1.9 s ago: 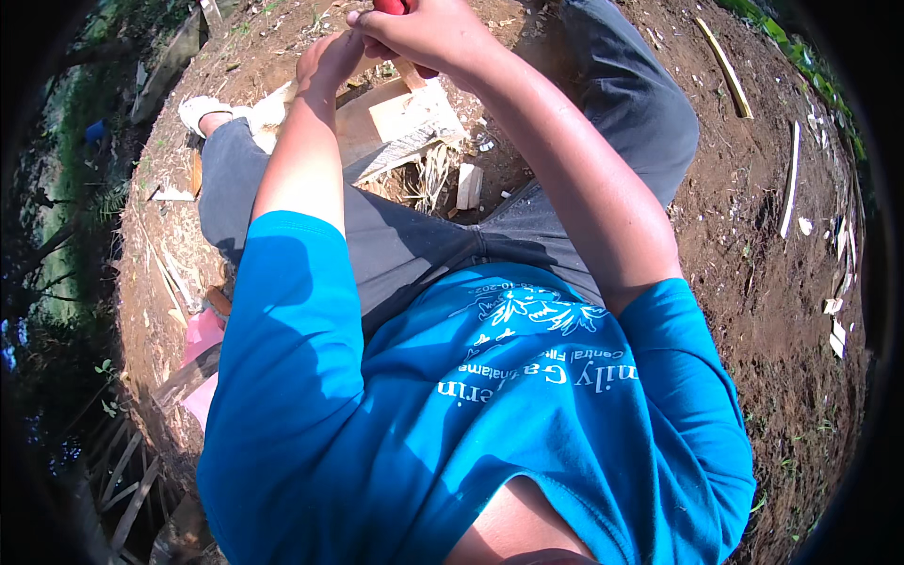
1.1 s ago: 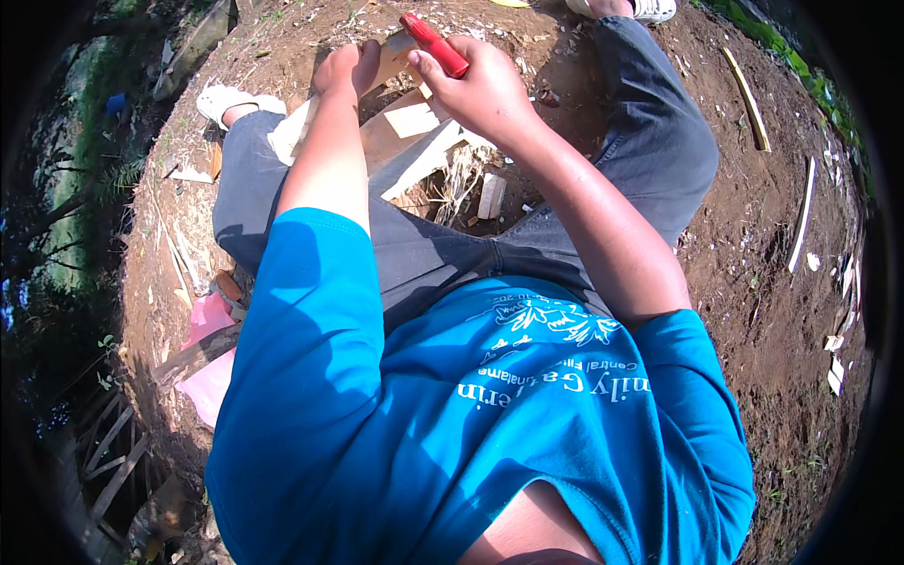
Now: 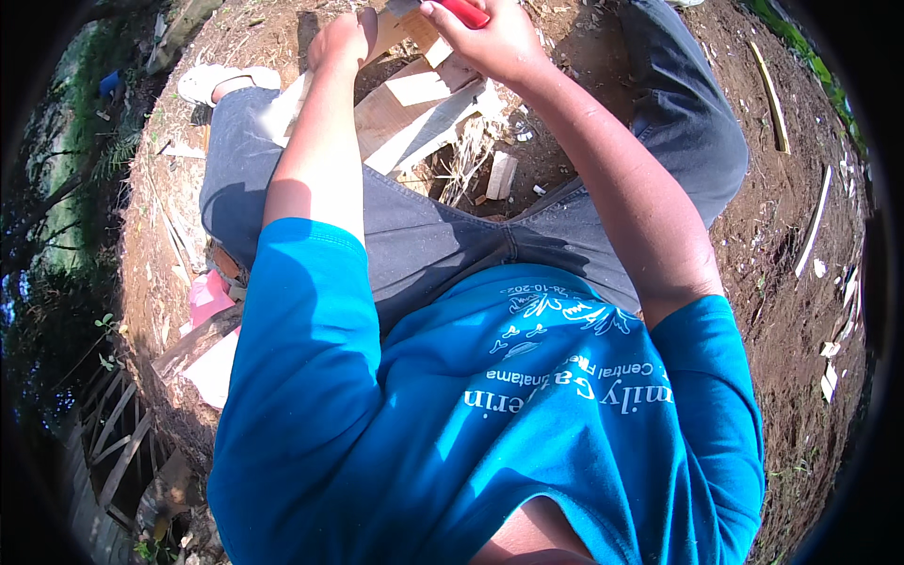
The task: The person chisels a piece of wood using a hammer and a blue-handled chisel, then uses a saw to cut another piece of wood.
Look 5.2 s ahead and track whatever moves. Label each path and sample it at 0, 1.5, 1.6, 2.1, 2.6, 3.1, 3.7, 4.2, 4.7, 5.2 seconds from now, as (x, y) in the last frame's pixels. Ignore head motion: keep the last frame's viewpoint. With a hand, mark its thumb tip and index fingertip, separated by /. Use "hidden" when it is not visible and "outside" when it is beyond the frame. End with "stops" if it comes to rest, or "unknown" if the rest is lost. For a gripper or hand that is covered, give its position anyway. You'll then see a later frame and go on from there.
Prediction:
red-handled hand saw: (452, 7) (453, 7) (477, 46) (522, 64) (461, 4) (481, 39) (449, 2) outside (470, 20) (549, 38)
wooden box frame: (398, 92) (406, 87) (401, 87) (407, 96) (404, 95) (396, 107) (401, 89) (405, 94) (415, 104) (409, 95)
left hand: (364, 12)/(355, 27) (405, 42)/(394, 23) (402, 43)/(383, 26) (402, 21)/(392, 28) (406, 36)/(391, 22) (401, 39)/(406, 26) (402, 44)/(385, 30) (404, 42)/(390, 30) (426, 21)/(426, 14) (394, 44)/(378, 32)
right hand: (424, 12)/outside (459, 50)/(483, 65) (495, 105)/(515, 118) (555, 135)/(573, 156) (462, 30)/(482, 45) (479, 68)/(489, 58) (455, 51)/(479, 63) (429, 19)/(457, 31) outside (530, 47)/(532, 69)

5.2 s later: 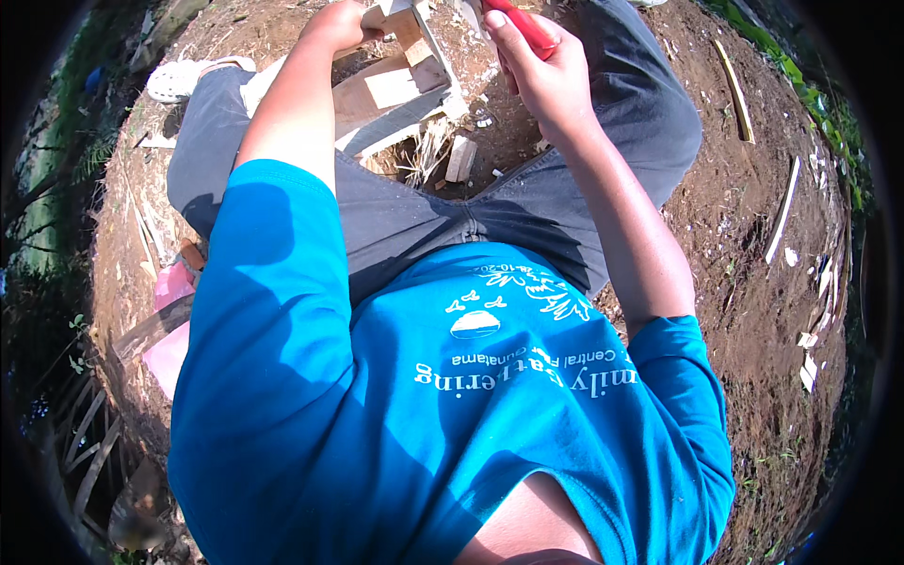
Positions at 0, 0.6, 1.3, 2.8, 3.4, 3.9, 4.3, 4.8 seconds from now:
red-handled hand saw: (500, 11) (454, 18) hidden outside outside (558, 44) (546, 48) (493, 46)
wooden box frame: (379, 85) (375, 80) (375, 93) (382, 82) (348, 51) (416, 27) (363, 19) (340, 42)
left hand: (369, 37)/(356, 26) (367, 5)/(369, 10) (373, 30)/(359, 21) (385, 35)/(375, 21) (358, 22)/outside (471, 51)/(431, 13) (405, 53)/(399, 25) (406, 56)/(367, 45)
right hand: (482, 17)/(485, 40) (450, 63)/(482, 87) outside outside (406, 43)/(439, 32) (552, 132)/(573, 137) (544, 121)/(551, 135) (503, 111)/(516, 135)

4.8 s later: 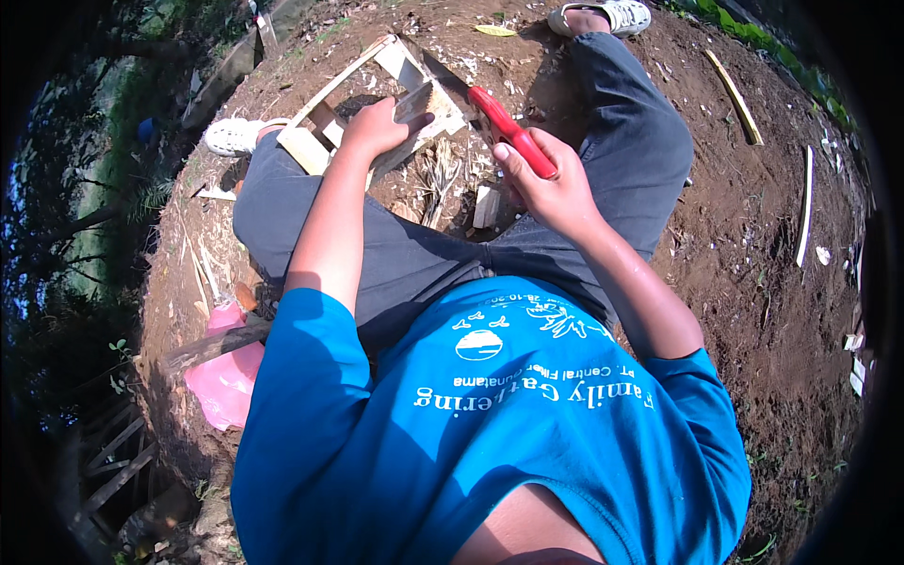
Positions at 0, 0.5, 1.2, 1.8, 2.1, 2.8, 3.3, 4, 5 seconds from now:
red-handled hand saw: (477, 99) (486, 119) (455, 130) (501, 147) (503, 143) (514, 141) (487, 117) (478, 112) (481, 113)
left hand: (426, 119)/(394, 111) (394, 103)/(393, 103) (417, 74)/(404, 99) (390, 83)/(385, 95) (409, 82)/(394, 103) (401, 92)/(395, 98) (402, 87)/(397, 102) (414, 90)/(400, 110) (402, 94)/(396, 105)
right hand: (493, 151)/(511, 171) (508, 191)/(541, 211) (480, 189)/(517, 211) (530, 218)/(528, 157) (530, 206)/(527, 144) (542, 184)/(538, 128) (520, 174)/(516, 114) (506, 170)/(493, 112) (525, 176)/(517, 121)

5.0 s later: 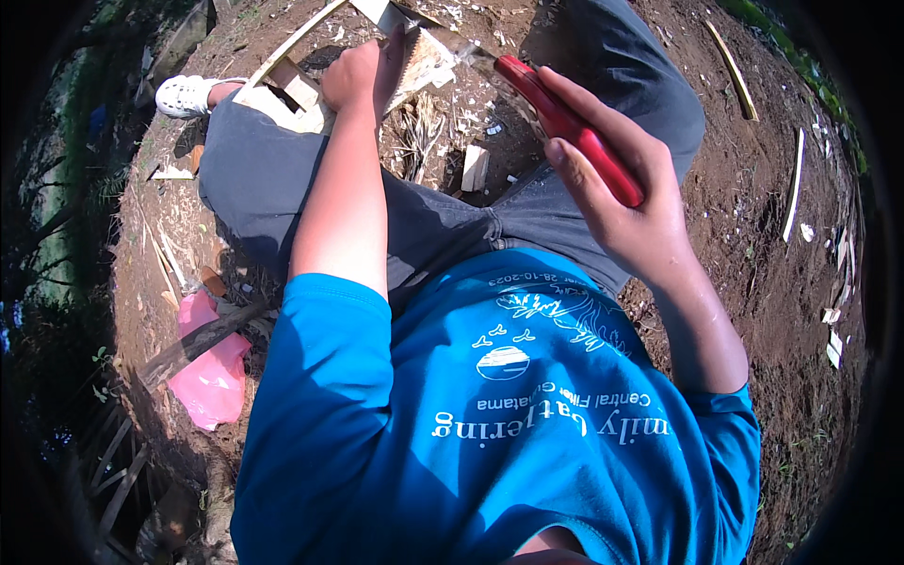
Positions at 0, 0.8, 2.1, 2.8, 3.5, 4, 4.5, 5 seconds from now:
red-handled hand saw: (508, 68) (508, 64) (596, 158) (513, 82) outside (478, 36) (500, 77) (470, 37)
wooden box frame: (346, 65) (347, 62) (343, 59) (347, 56) (271, 118) (331, 45) (329, 55) (326, 52)
left hand: (375, 45)/(367, 58) (374, 47)/(371, 57) (388, 24)/(372, 53) (384, 31)/(367, 53) (366, 20)/(352, 50) (363, 4)/(345, 32) (376, 14)/(363, 46) (362, 4)/(351, 32)
right hand: (563, 150)/(553, 82) (565, 134)/(557, 77) (638, 248)/(638, 171) (538, 159)/(536, 90) (315, 22)/outside (489, 113)/(494, 48) (529, 154)/(532, 95) (497, 108)/(501, 43)

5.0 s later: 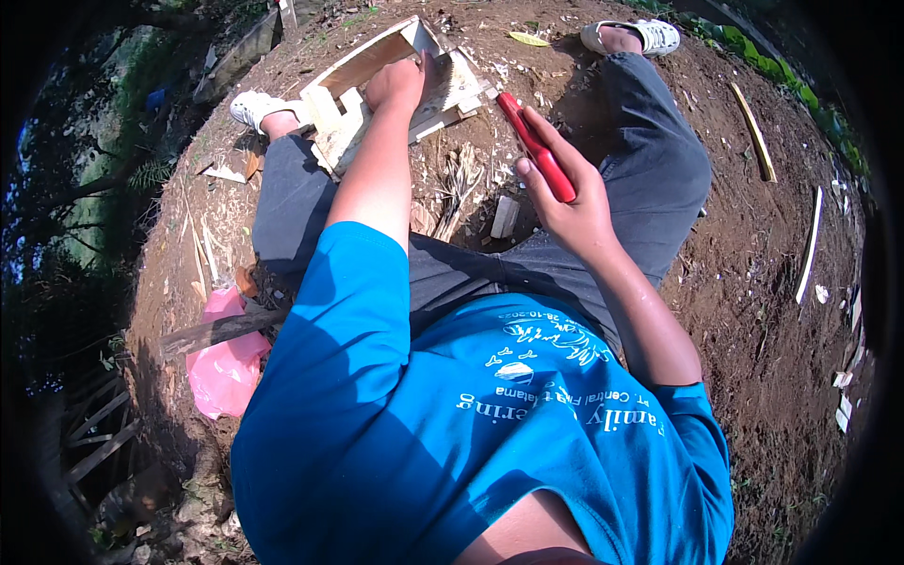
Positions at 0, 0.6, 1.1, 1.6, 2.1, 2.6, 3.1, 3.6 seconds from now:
red-handled hand saw: (506, 102) (537, 125) (545, 136) (494, 85) (734, 167) (742, 269) (720, 280) (720, 280)
wooden box frame: (387, 93) (389, 85) (390, 87) (386, 85) (388, 86) (424, 105) (417, 107) (422, 100)
left hand: (422, 55)/(410, 78) (417, 42)/(408, 62) (413, 44)/(412, 65) (407, 41)/(401, 63) (409, 45)/(404, 63) (459, 88)/(420, 40) (443, 82)/(424, 51) (455, 76)/(439, 49)
right hand: (522, 164)/(531, 109) (561, 201)/(569, 137) (571, 217)/(577, 149) (507, 144)/(513, 94) (765, 264)/(776, 213) (709, 286)/(727, 270) (648, 281)/(660, 275) (651, 278)/(663, 277)

